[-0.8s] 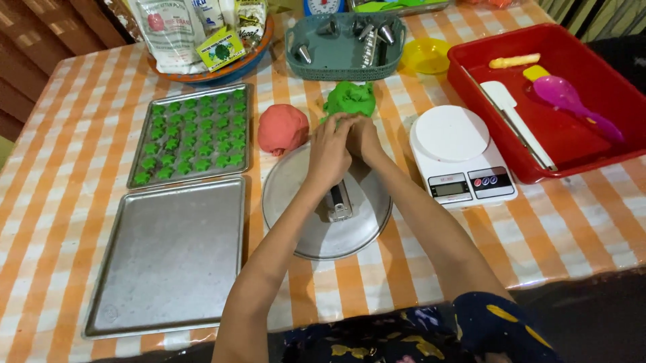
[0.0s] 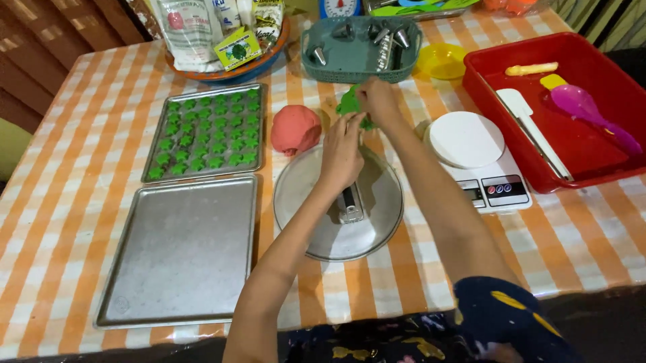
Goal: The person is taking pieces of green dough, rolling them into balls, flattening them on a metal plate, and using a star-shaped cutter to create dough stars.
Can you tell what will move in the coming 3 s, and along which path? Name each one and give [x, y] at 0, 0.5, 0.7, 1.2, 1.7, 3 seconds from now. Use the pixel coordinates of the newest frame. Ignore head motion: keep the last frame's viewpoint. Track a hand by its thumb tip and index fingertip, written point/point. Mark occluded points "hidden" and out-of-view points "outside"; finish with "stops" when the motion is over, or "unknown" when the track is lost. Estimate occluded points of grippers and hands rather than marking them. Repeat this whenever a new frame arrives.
right hand: [361, 96]/[362, 94] [370, 175]/[369, 173] [366, 178]/[366, 176] [367, 174]/[360, 167] [365, 177]/[365, 177] [369, 172]/[372, 169]

